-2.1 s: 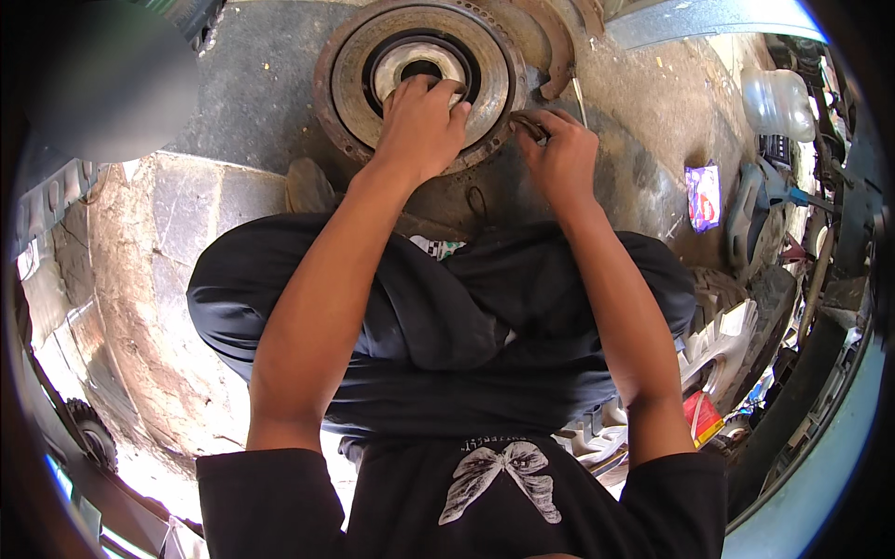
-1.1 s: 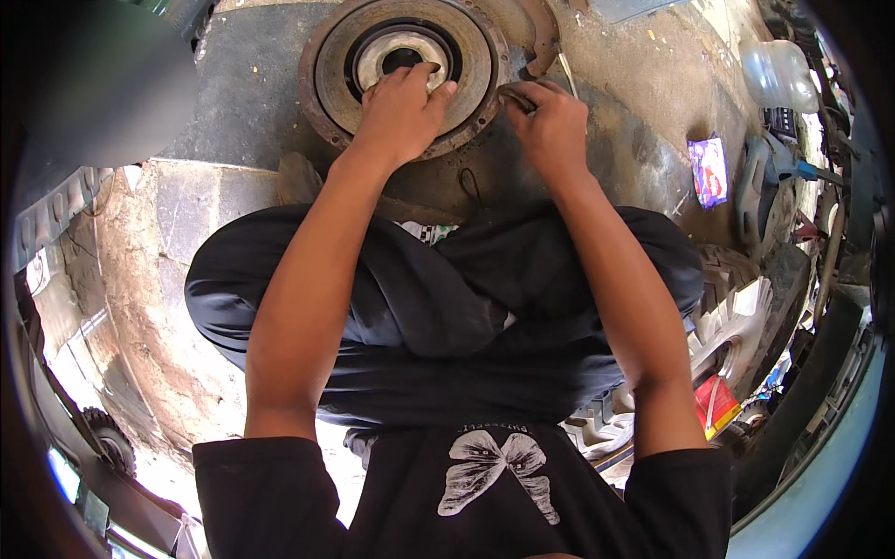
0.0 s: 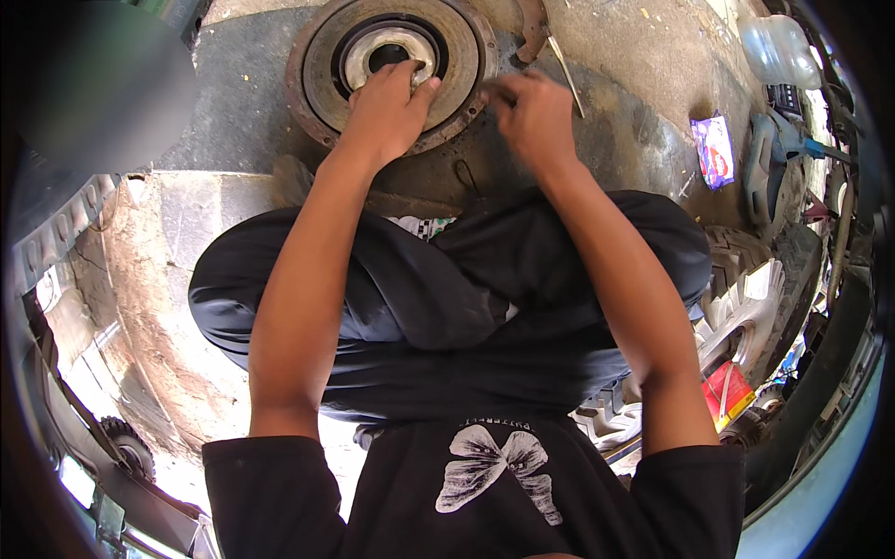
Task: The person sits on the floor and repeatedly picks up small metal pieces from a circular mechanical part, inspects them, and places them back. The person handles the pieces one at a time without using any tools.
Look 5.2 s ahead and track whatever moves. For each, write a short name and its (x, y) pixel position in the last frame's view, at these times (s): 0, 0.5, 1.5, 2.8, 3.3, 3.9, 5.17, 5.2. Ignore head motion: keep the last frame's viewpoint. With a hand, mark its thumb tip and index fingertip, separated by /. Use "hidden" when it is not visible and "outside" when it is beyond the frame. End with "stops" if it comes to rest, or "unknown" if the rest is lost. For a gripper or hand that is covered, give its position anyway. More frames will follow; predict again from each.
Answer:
round rusty metal flywheel: (392, 66) (392, 62) (389, 83) stops
small folded piece of dark sandpaper: (498, 91) (504, 68) (503, 77) (503, 83) (505, 99) (505, 103) (500, 108) (499, 114)
left hand: (434, 80)/(410, 61) (436, 84)/(397, 51) (447, 107)/(414, 70) (455, 111)/(412, 61) (454, 113)/(414, 62) (449, 111)/(417, 63) (443, 124)/(415, 61) (441, 124)/(413, 61)
right hand: (489, 95)/(489, 83) (491, 75)/(497, 64) (491, 74)/(498, 64) (500, 80)/(499, 70) (501, 95)/(501, 83) (502, 98)/(502, 87) (497, 107)/(497, 96) (496, 109)/(496, 97)

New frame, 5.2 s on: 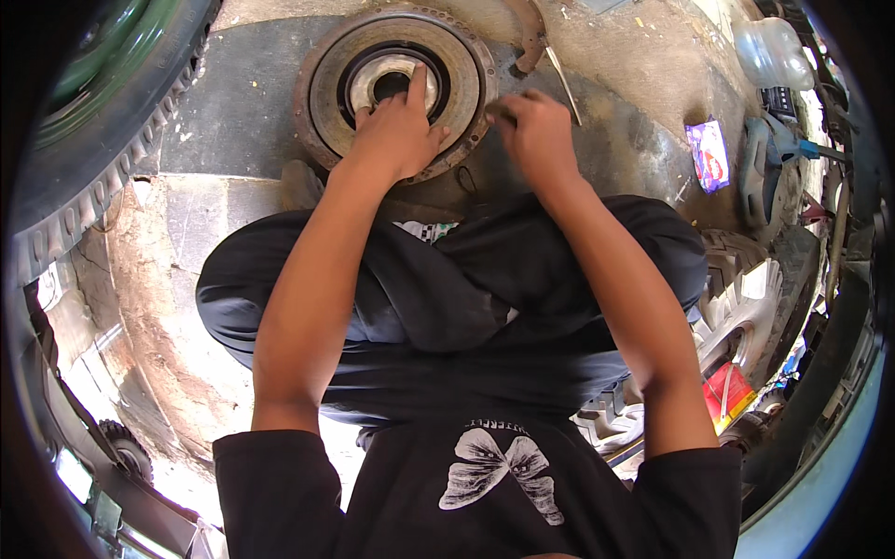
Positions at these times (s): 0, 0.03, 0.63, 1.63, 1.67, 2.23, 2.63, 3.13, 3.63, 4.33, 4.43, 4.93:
small folded piece of dark sandpaper: (499, 113) (499, 120) (501, 114) (508, 89) (510, 84) (510, 85) (508, 95) (508, 88) (491, 116) (504, 106) (493, 126) (492, 125)
left hand: (445, 129)/(418, 68) (443, 128)/(417, 68) (441, 121)/(417, 66) (442, 108)/(422, 80) (441, 101)/(422, 74) (413, 73)/(407, 53) (417, 81)/(413, 63) (422, 89)/(415, 69) (420, 97)/(411, 75) (427, 99)/(421, 76) stops
right hand: (497, 113)/(497, 102) (496, 115)/(496, 103) (495, 107)/(496, 98) (500, 99)/(503, 88) (501, 94)/(505, 83) (499, 95)/(501, 84) (498, 101)/(501, 91) (498, 96)/(501, 86) (487, 112)/(490, 100) (490, 116)/(495, 104) (487, 124)/(493, 110) (489, 121)/(492, 111)

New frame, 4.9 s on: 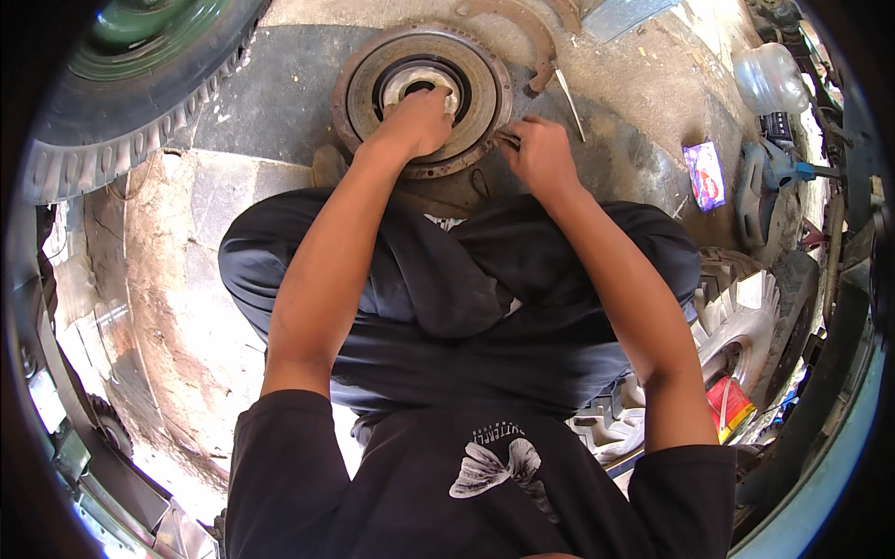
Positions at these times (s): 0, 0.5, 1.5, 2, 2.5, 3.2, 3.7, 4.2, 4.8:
round rusty metal flywheel: (421, 99) (422, 96) (442, 96) (442, 96) (442, 96) (442, 96) (422, 97) stops
small folded piece of dark sandpaper: (506, 138) (548, 108) (484, 81) (478, 81) (478, 82) (477, 95) (500, 121) (499, 127) (504, 115)
left hand: (448, 116)/(441, 94) (445, 107)/(437, 82) (469, 86)/(468, 70) (460, 85)/(452, 62) (457, 83)/(460, 60) (467, 98)/(476, 83) (452, 110)/(454, 94) (446, 115)/(446, 96) (446, 115)/(445, 96)
right hand: (503, 135)/(506, 126) (532, 111)/(541, 107) (480, 90)/(483, 82) (476, 97)/(482, 74) (475, 93)/(483, 74) (487, 95)/(473, 91) (491, 124)/(499, 116) (495, 130)/(501, 121) (498, 123)/(506, 119)

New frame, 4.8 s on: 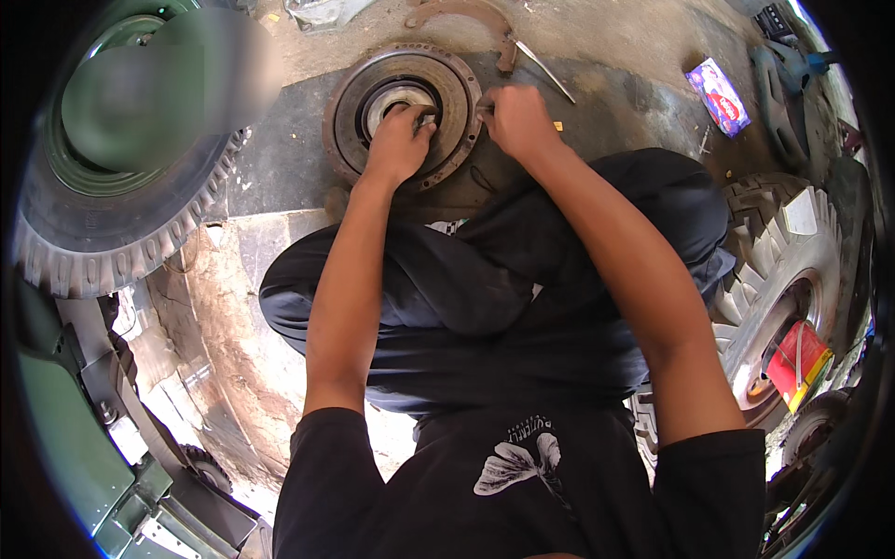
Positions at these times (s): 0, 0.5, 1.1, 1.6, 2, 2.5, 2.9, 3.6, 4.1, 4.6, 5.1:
small folded piece of dark sandpaper: (485, 106) (488, 99) (486, 112) (482, 107) (482, 120) (479, 120) (484, 105) (485, 111) (483, 104) (489, 103) (486, 76)
left hand: (430, 126)/(426, 108) (429, 126)/(425, 110) (444, 133)/(429, 109) (447, 131)/(431, 109) (443, 134)/(429, 112) (438, 132)/(423, 112) (438, 130)/(424, 110) (440, 135)/(422, 105) (446, 126)/(425, 98) (441, 126)/(411, 95) (435, 122)/(407, 94)
right hand: (482, 116)/(489, 109) (483, 107)/(492, 97) (478, 116)/(492, 102) (472, 116)/(487, 108) (475, 119)/(484, 109) (471, 127)/(481, 114) (478, 116)/(488, 108) (478, 117)/(487, 106) (470, 113)/(487, 102) (480, 107)/(499, 96) (476, 83)/(494, 75)

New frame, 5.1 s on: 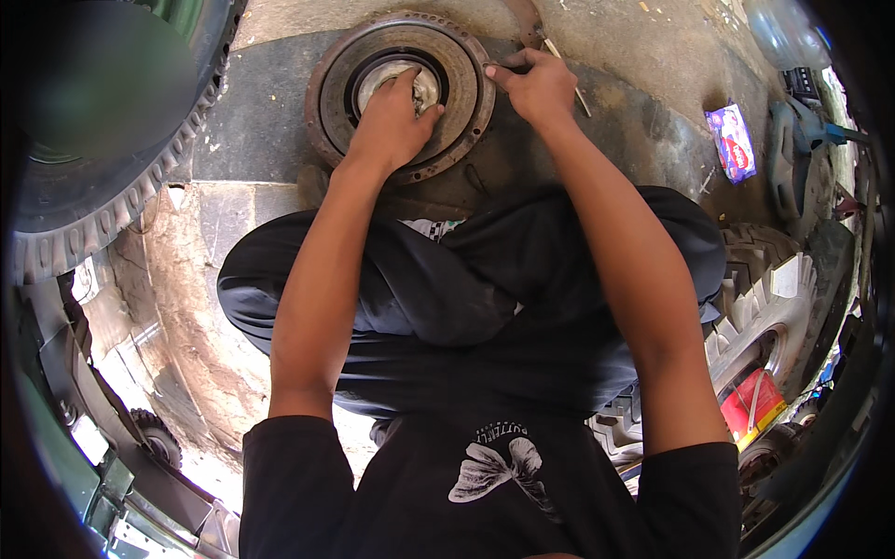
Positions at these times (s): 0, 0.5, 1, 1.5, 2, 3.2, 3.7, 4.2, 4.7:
small folded piece of dark sandpaper: (499, 67) (496, 73) (502, 71) (491, 71) (492, 66) (494, 60) (496, 58) (491, 48) (485, 34)
left hand: (434, 108)/(407, 71) (434, 116)/(415, 79) (434, 104)/(412, 75) (419, 97)/(403, 74) (385, 86)/(378, 69) (391, 74)/(394, 58) (421, 85)/(416, 64) (402, 91)/(373, 61) (396, 84)/(366, 54)
right hand: (487, 73)/(507, 68) (483, 74)/(504, 69) (485, 75)/(509, 71) (473, 72)/(497, 67) (474, 71)/(498, 64) (477, 66)/(502, 64) (480, 64)/(505, 61) (475, 51)/(497, 49) (471, 44)/(497, 41)

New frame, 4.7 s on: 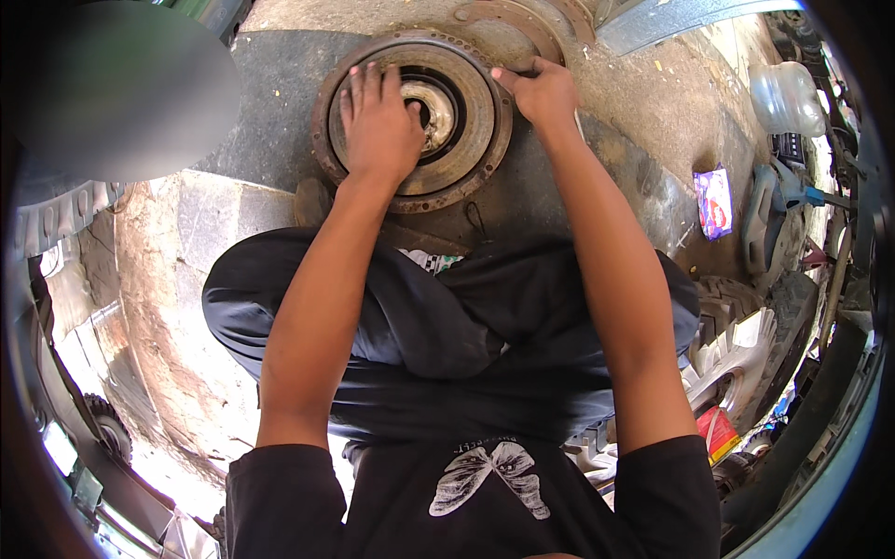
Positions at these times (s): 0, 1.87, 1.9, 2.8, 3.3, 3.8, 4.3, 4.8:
small folded piece of dark sandpaper: (506, 70) (506, 72) (508, 77) (506, 68) (506, 82) (564, 99) (491, 151) (478, 150)
left hand: (411, 105)/(386, 67) (426, 112)/(446, 84) (429, 112)/(448, 85) (447, 116)/(461, 93) (447, 116)/(459, 95) (446, 115)/(451, 93) (475, 143)/(472, 128) (466, 132)/(468, 124)
right hand: (492, 77)/(516, 78) (496, 81)/(518, 80) (496, 81)/(519, 79) (492, 75)/(515, 75) (490, 80)/(513, 80) (532, 110)/(549, 101) (501, 133)/(487, 130) (496, 135)/(490, 131)

